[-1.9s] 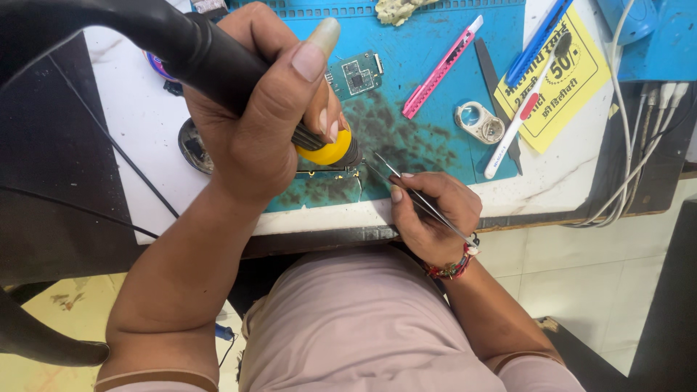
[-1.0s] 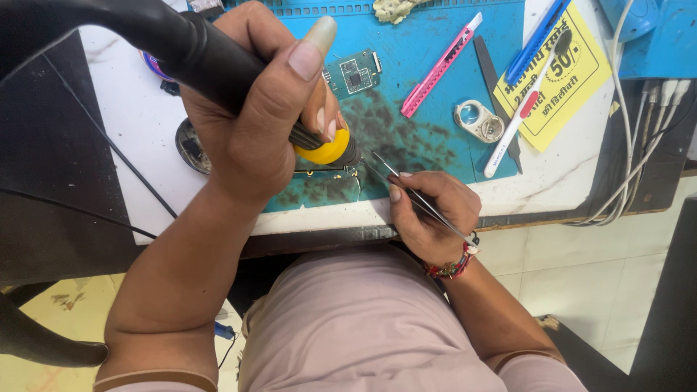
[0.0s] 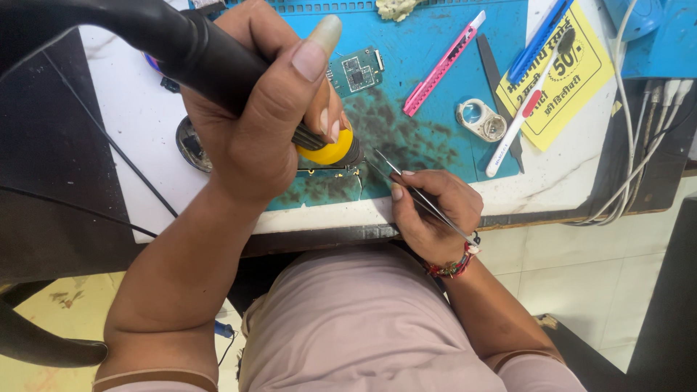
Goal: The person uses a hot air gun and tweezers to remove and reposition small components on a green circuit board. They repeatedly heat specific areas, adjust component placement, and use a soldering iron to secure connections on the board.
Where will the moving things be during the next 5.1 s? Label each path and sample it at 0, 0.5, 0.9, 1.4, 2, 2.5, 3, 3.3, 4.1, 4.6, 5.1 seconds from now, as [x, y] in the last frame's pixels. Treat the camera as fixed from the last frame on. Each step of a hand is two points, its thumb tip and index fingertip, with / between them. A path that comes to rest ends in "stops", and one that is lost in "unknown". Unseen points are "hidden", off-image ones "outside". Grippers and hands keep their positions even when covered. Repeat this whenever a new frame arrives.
black and yellow hot air gun: [242, 81] [243, 81] [243, 82] [241, 82] [242, 83] [241, 83] [241, 84] [239, 83] [221, 102] [185, 95] [186, 95]
left hand: [312, 50]/[294, 93] [313, 49]/[296, 92] [313, 49]/[296, 92] [311, 52]/[293, 95] [311, 52]/[296, 93] [310, 55]/[296, 96] [314, 55]/[295, 94] [313, 54]/[294, 92] [206, 22]/[225, 64] [155, 30]/[203, 58] [139, 37]/[195, 55]

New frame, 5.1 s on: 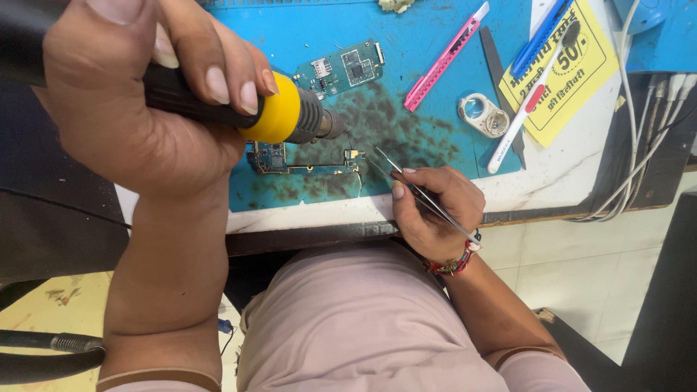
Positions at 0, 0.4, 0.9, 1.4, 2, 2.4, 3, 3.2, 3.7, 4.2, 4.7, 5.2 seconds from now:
black and yellow hot air gun: [174, 91] [180, 96] [181, 96] [188, 97] [214, 103] [214, 82] [233, 84] stops
left hand: [121, 28]/[184, 48] [133, 39]/[188, 53] [134, 42]/[187, 38] [145, 39]/[194, 60] [185, 28]/[217, 61] [284, 43]/[285, 83] [309, 49]/[292, 88] stops

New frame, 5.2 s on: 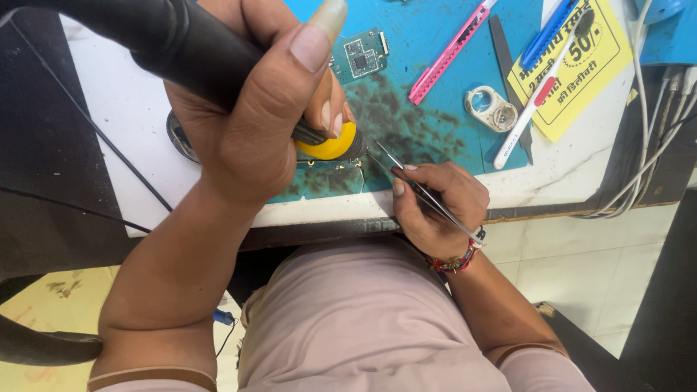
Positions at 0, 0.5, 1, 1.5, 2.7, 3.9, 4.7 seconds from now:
black and yellow hot air gun: [232, 74] [231, 74] [229, 74] [225, 74] outside hidden hidden
metal tweezers: [426, 192] [425, 192] [426, 191] [427, 192] [441, 195] [438, 199] [434, 199]
left hand: [314, 33]/[297, 81] [310, 35]/[297, 81] [312, 34]/[296, 81] [308, 36]/[295, 81] outside [291, 233]/[280, 231] [359, 193]/[348, 184]
right hand: [400, 177]/[411, 170] [401, 178]/[411, 170] [401, 178]/[411, 170] [404, 177]/[414, 170] [418, 179]/[428, 169] [417, 183]/[427, 174] [410, 183]/[423, 177]

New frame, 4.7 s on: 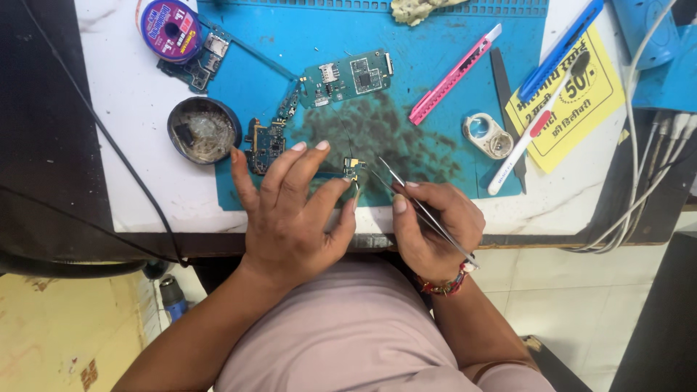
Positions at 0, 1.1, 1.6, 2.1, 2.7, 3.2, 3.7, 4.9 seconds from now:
metal tweezers: [423, 210] [422, 212] [421, 213] [421, 214] [423, 214] [422, 214] [421, 213] [445, 207]
narrow L-shaped green circuit board: [272, 152] [272, 152] [272, 152] [272, 152] [272, 152] [272, 152] [272, 152] [337, 165]
left hand: [350, 201]/[340, 191] [354, 201]/[342, 191] [353, 203]/[340, 194] [354, 204]/[342, 192] [355, 203]/[343, 193] [354, 204]/[341, 192] [354, 204]/[341, 191] [351, 181]/[343, 149]
right hand: [401, 194]/[413, 188] [399, 198]/[410, 187] [398, 197]/[410, 188] [397, 197]/[409, 189] [400, 197]/[410, 189] [398, 197]/[409, 189] [399, 198]/[409, 191] [419, 196]/[431, 176]

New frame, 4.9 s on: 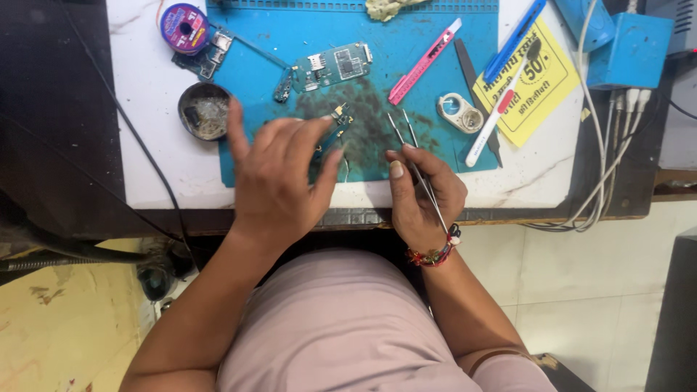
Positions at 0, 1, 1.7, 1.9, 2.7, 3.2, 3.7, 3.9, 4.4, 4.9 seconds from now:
metal tweezers: [421, 174] [371, 158] [390, 152] [396, 147] [394, 140] [409, 137] [368, 184] [366, 184] [367, 187] [379, 186]
narrow L-shaped green circuit board: [325, 139] [351, 136] [342, 147] [346, 145] [342, 128] [342, 120] [349, 118] stops
left hand: [336, 151]/[327, 120] [307, 259]/[313, 247] [326, 224]/[332, 208] [326, 222]/[330, 205] [335, 216]/[335, 197] [322, 258]/[330, 246] [314, 168]/[306, 131] [311, 169]/[300, 140] [312, 168]/[303, 147] [277, 154]/[253, 126]
right hand: [398, 167]/[407, 148] [330, 186]/[362, 133] [369, 161]/[375, 131] [374, 162]/[382, 131] [367, 146]/[386, 113] [375, 144]/[402, 118] [355, 181]/[359, 161] [351, 176]/[352, 160] [348, 176]/[350, 161] [360, 175]/[373, 162]

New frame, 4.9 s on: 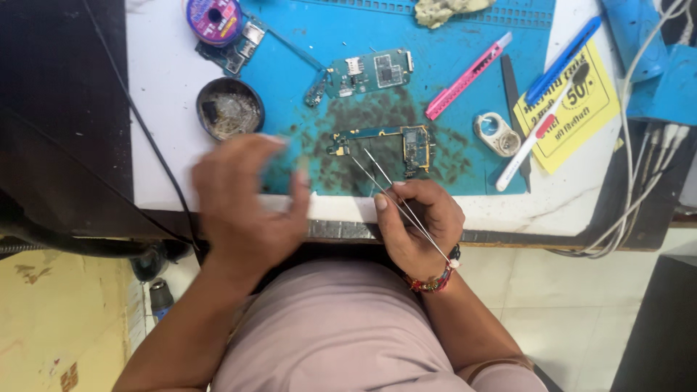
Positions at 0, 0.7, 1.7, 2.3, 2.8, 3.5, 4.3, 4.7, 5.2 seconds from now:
metal tweezers: [403, 208] [376, 205] [363, 211] [363, 212] [401, 202] [388, 197] [382, 201] stops
round black flux tin: [230, 109] [309, 163] [319, 170] [320, 171] [213, 120] stops
left hand: [300, 166]/[280, 137] [324, 187]/[285, 143] [327, 196]/[295, 150] [328, 195]/[295, 150] [240, 150]/[180, 109] [335, 172]/[331, 158] stops
right hand: [383, 194]/[399, 183] [364, 202]/[370, 192] [352, 209]/[355, 197] [351, 211]/[356, 201] [387, 199]/[393, 187] [382, 195]/[382, 182] [377, 201]/[375, 188] stops

